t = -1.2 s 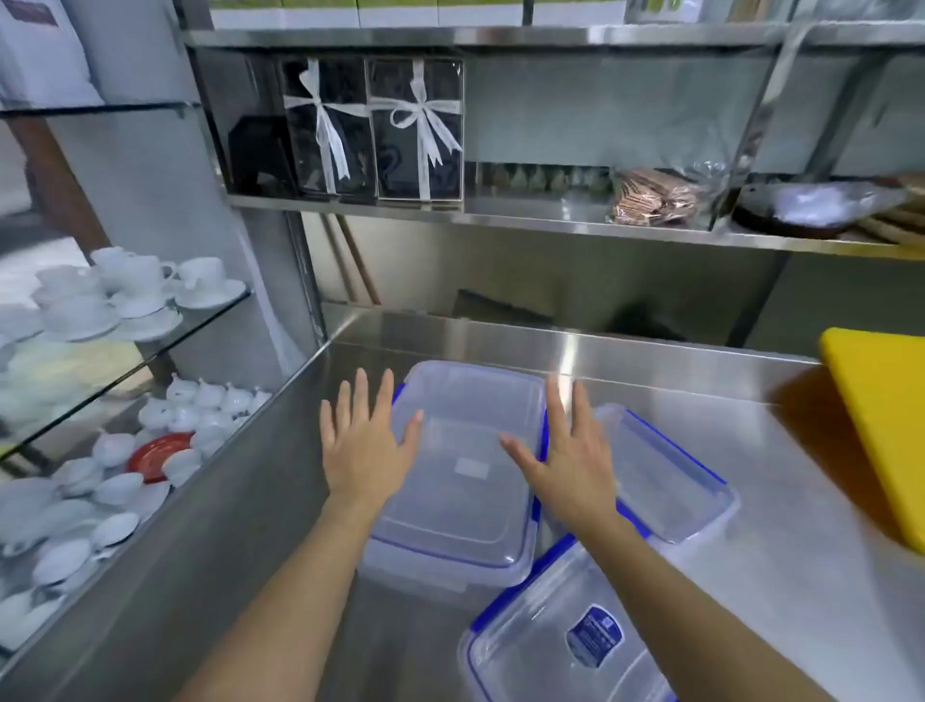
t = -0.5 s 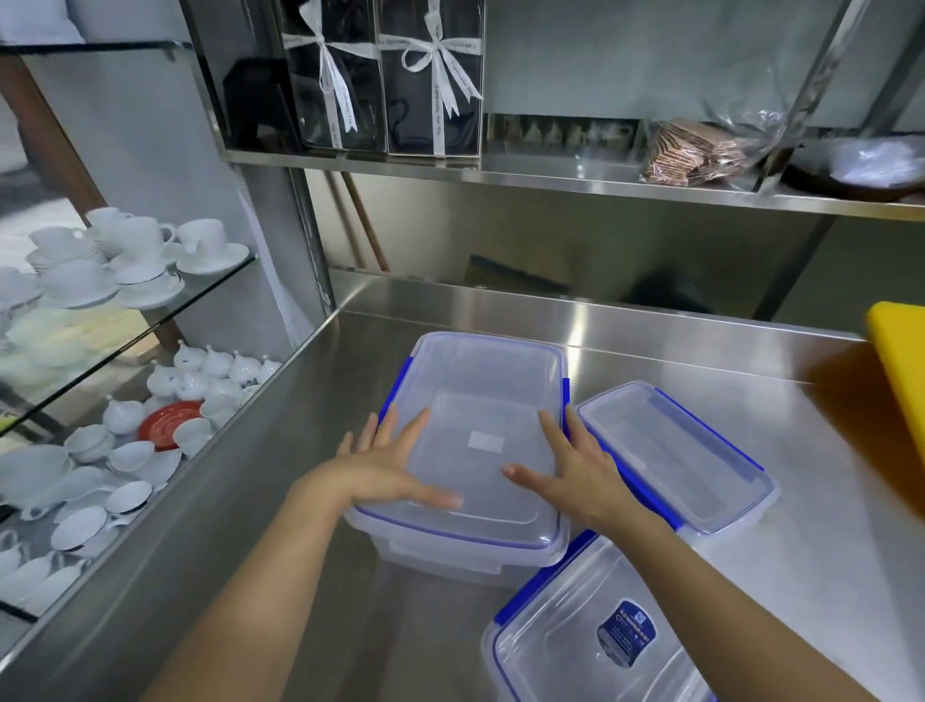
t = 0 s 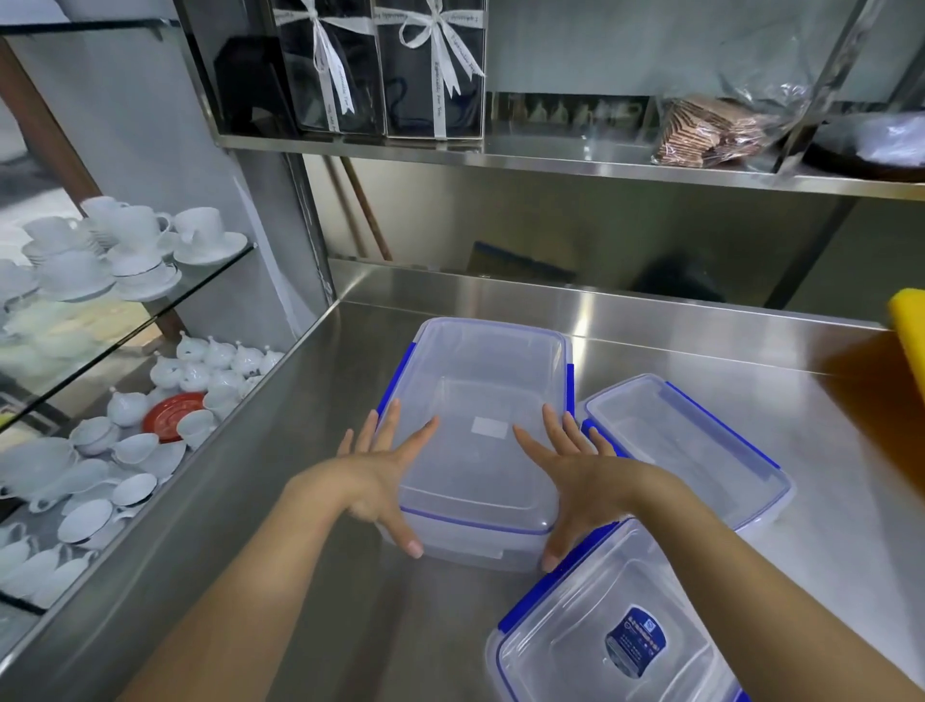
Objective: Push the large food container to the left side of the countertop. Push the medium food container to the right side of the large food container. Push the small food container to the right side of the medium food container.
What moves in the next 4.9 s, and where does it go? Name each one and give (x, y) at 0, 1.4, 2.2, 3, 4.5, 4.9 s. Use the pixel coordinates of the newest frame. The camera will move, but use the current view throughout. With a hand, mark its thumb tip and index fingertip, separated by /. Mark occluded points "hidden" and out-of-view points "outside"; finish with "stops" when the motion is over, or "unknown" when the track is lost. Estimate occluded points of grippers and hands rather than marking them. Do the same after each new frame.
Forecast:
large clear food container with blue clips: (477, 434) (468, 355) stops
small plain clear food container with blue clips: (685, 457) (670, 457) (643, 434) (642, 361) stops
clear food container with blue label: (619, 640) (619, 640) (619, 640) (619, 640) (643, 617) (662, 617)
left hand: (417, 555)/(438, 414) (653, 444)/(628, 463) (645, 486)/(628, 420) (619, 434)/(620, 364) (638, 561)/(588, 523) outside/(675, 550)
right hand: (539, 558)/(512, 422) (666, 453)/(690, 408) (663, 516)/(661, 418) (669, 405)/(680, 367) (714, 569)/(761, 523) (733, 678)/(754, 543)

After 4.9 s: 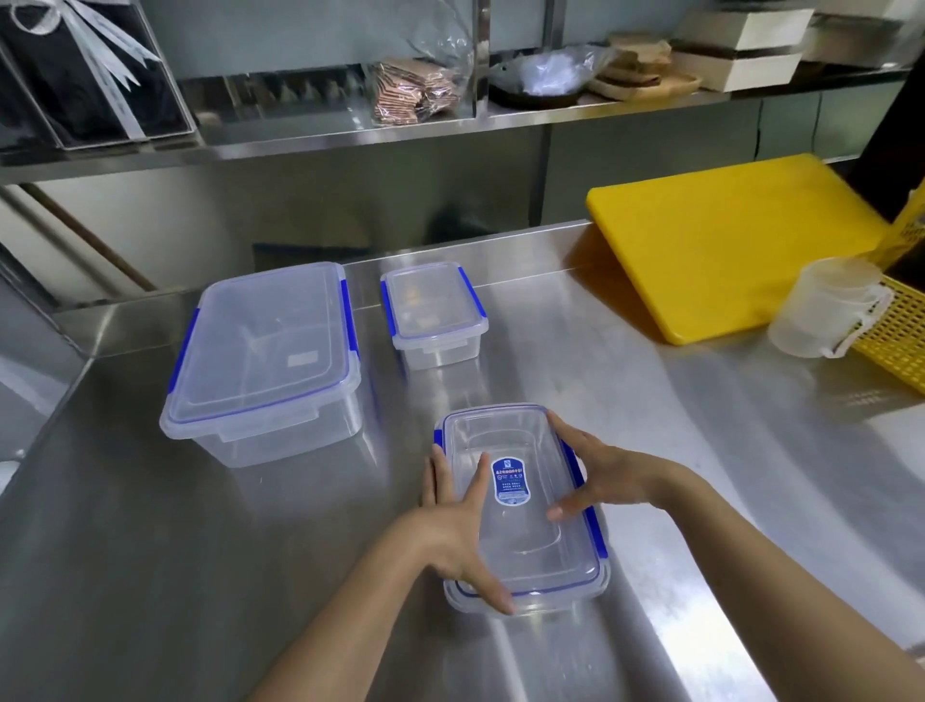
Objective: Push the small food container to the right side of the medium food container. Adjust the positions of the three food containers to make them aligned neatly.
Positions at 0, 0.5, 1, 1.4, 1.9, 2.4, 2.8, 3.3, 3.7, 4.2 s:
small plain clear food container with blue clips: (434, 311) (434, 311) (434, 311) (434, 311) (434, 311) (434, 311) (443, 294) (466, 265) (409, 261) (409, 261)
clear food container with blue label: (519, 504) (556, 392) (571, 352) (553, 305) (562, 285) (573, 285) stops
left hand: (515, 602)/(483, 446) (560, 451)/(530, 431) (558, 409)/(552, 355) (563, 342)/(547, 303) (578, 344)/(554, 287) (539, 292)/(512, 267) (425, 315)/(395, 312) (427, 292)/(390, 278) (232, 343)/(187, 330) (260, 354)/(218, 346)
right hand: (541, 516)/(536, 413) (575, 428)/(600, 378) (608, 421)/(612, 381) (587, 341)/(604, 330) (593, 299)/(611, 282) (582, 284)/(596, 270) (473, 313)/(481, 288) (470, 297)/(479, 276) (320, 352)/(338, 333) (313, 358)/(329, 333)

